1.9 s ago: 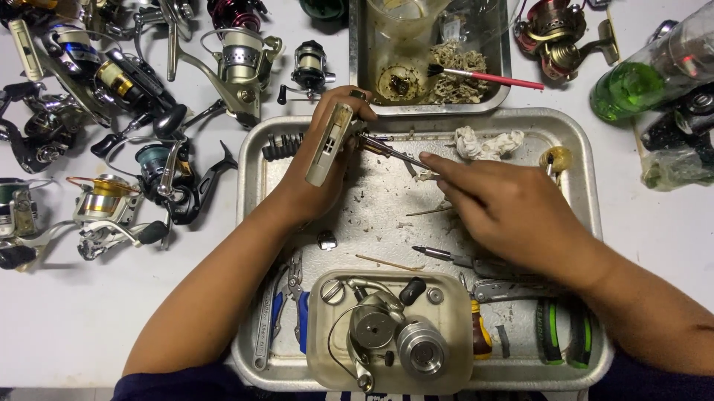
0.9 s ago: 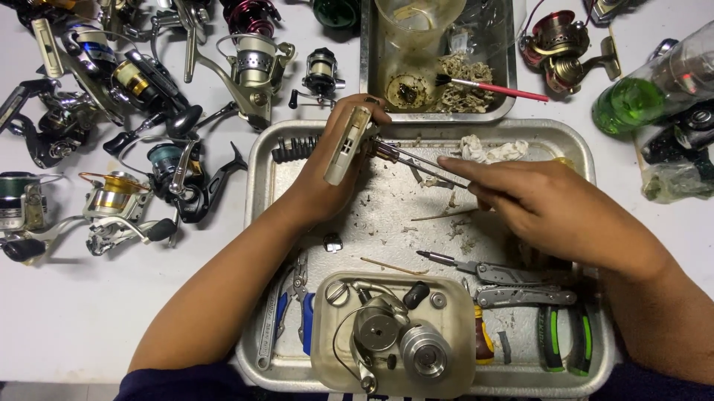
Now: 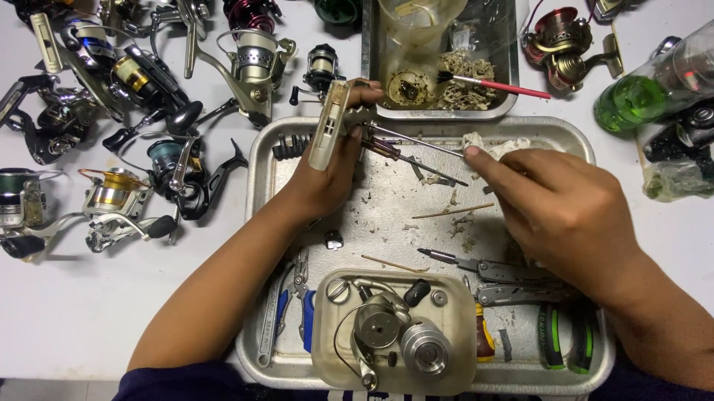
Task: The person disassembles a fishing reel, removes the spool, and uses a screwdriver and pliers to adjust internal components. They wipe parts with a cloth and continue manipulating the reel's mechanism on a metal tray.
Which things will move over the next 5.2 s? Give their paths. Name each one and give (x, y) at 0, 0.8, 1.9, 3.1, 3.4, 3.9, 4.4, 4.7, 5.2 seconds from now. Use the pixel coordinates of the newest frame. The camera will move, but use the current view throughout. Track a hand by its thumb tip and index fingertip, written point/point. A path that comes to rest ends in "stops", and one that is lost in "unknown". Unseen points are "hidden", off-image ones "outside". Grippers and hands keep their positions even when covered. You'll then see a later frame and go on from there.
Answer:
long red-handled screwdriver: (457, 154) (484, 164) (489, 156) (484, 157) (489, 160) (488, 159) (484, 164) (478, 163) (478, 161)
left hand: (357, 129)/(376, 95) (360, 125)/(380, 99) (357, 123)/(381, 102) (363, 126)/(386, 112) (365, 130)/(386, 113) (361, 129)/(384, 113) stops
right hand: (495, 173)/(472, 153) (505, 179)/(495, 160) (509, 168)/(510, 146) (500, 165)/(506, 157) (507, 169)/(510, 160) (506, 168)/(507, 159) (505, 172)/(500, 157) (500, 173)/(495, 148) (501, 174)/(495, 145)

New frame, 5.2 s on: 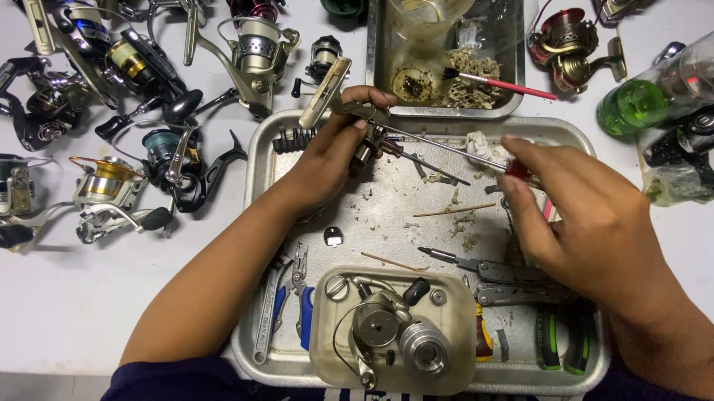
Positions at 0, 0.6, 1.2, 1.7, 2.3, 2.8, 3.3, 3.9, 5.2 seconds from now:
silver-grey fishing reel body: (350, 111) (351, 112) (353, 114) (352, 114) (352, 113) (352, 114) (352, 114) (361, 118) (378, 127)
long red-handled screwdriver: (485, 162) (487, 162) (486, 161) (488, 162) (489, 159) (488, 158) (484, 153) (449, 160) (404, 139)
left hand: (364, 122)/(387, 104) (365, 123)/(387, 104) (375, 134)/(390, 106) (375, 130)/(389, 105) (375, 128)/(390, 107) (375, 130)/(388, 105) (377, 133)/(389, 107) (385, 146)/(399, 105) (391, 145)/(396, 93)
right hand: (509, 175)/(504, 146) (510, 172)/(502, 151) (512, 175)/(501, 155) (516, 177)/(507, 161) (508, 175)/(505, 141) (503, 167)/(501, 147) (502, 158)/(498, 144) (425, 165)/(428, 150) (393, 136)/(390, 133)

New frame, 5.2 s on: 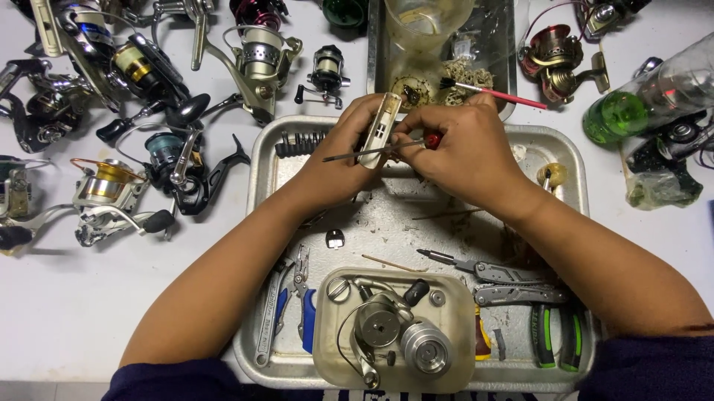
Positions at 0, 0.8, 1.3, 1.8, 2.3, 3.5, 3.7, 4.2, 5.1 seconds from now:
silver-grey fishing reel body: (383, 131) (384, 130) (366, 121) (332, 103) (338, 110) (349, 130) (350, 133) (345, 127) (343, 128)
long red-handled screwdriver: (407, 144) (419, 128) (421, 131) (463, 164) (493, 153) (452, 178) (445, 176) (458, 165) (464, 173)
left hand: (396, 149)/(399, 99) (391, 155)/(395, 107) (383, 146)/(389, 92) (342, 108)/(357, 75) (370, 143)/(364, 75) (391, 146)/(383, 93) (386, 145)/(384, 92) (387, 140)/(378, 89) (379, 139)/(373, 94)
right hand: (396, 140)/(394, 138) (401, 137)/(399, 132) (405, 142)/(406, 140) (453, 169)/(447, 151) (535, 177)/(517, 158) (477, 198)/(443, 169) (486, 202)/(443, 164) (496, 184)/(467, 160) (485, 187)/(453, 166)

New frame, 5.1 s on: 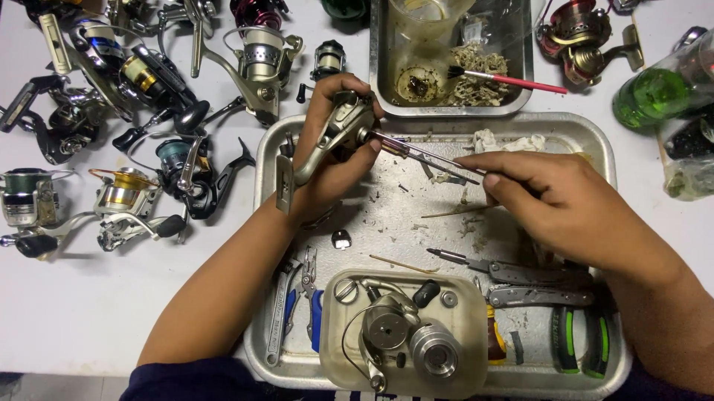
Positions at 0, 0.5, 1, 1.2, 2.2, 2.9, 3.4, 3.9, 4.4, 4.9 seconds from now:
silver-grey fishing reel body: (336, 130) (337, 130) (330, 126) (325, 124) stops
long red-handled screwdriver: (471, 170) (475, 166) (476, 163) stops
left hand: (374, 139)/(365, 93) (376, 135)/(363, 88) (375, 135)/(351, 84) (366, 131)/(351, 81) (349, 123)/(343, 82) (345, 120)/(340, 78) (345, 120)/(342, 79) stops
right hand: (493, 185)/(460, 162) (492, 181)/(482, 162) (493, 175)/(483, 156) (492, 174)/(489, 164) (494, 168)/(492, 160) (488, 163)/(493, 152) (496, 162)/(497, 157) (497, 166)/(498, 163) (500, 168)/(498, 165) (496, 172)/(500, 160)

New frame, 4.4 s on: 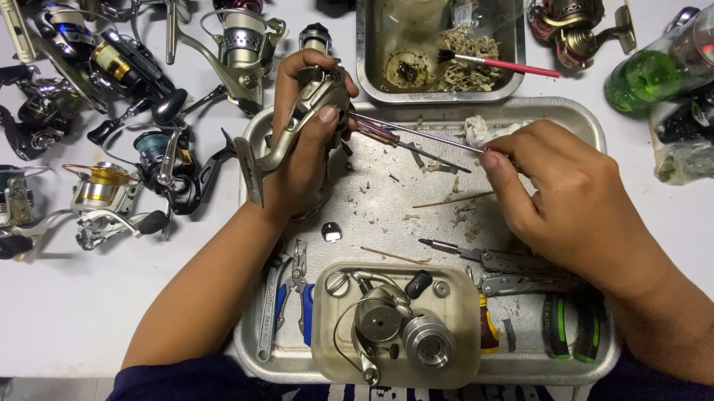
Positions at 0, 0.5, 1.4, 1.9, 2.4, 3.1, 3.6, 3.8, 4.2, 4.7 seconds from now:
left hand: (332, 109)/(329, 66) (334, 108)/(331, 66) (334, 106)/(330, 67) (335, 107)/(333, 67) (338, 101)/(333, 65) (340, 98)/(334, 62) (341, 100)/(336, 67) (342, 99)/(336, 65) (344, 101)/(336, 66) (356, 108)/(348, 70)
right hand: (492, 156)/(490, 152) (488, 159)/(492, 147) (492, 159)/(485, 119) (488, 156)/(494, 143) (490, 156)/(495, 145) (492, 160)/(494, 146) (494, 157)/(498, 148) (491, 160)/(495, 145) (490, 163)/(494, 135) (487, 153)/(490, 140)

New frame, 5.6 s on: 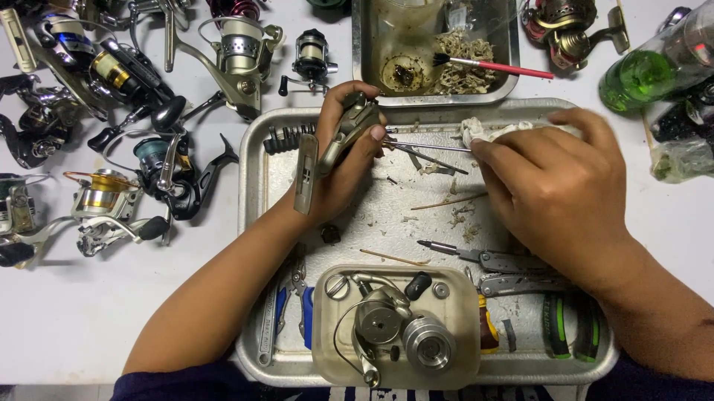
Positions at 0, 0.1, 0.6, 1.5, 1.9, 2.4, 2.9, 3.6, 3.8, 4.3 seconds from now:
silver-grey fishing reel body: (344, 134) (344, 134) (342, 132) (357, 150) (359, 149) (354, 143) (342, 134) (301, 106) (311, 107) (315, 124)
long red-handled screwdriver: (469, 150) (472, 150) (436, 149) (401, 126) (402, 119) (408, 130) (413, 127) (498, 102) (536, 73) (457, 122)
left hand: (381, 129)/(373, 95) (380, 128)/(372, 93) (380, 132)/(379, 96) (395, 147)/(387, 103) (398, 146)/(389, 106) (392, 140)/(381, 99) (376, 124)/(366, 92) (334, 91)/(324, 64) (347, 103)/(342, 70) (366, 116)/(366, 80)
right hand: (480, 142)/(483, 156) (483, 140)/(498, 157) (404, 155)/(399, 140) (396, 148)/(389, 139) (398, 153)/(403, 152) (400, 150)/(392, 131) (402, 154)/(402, 154) (454, 123)/(444, 111) (522, 90)/(489, 67) (486, 171)/(471, 124)

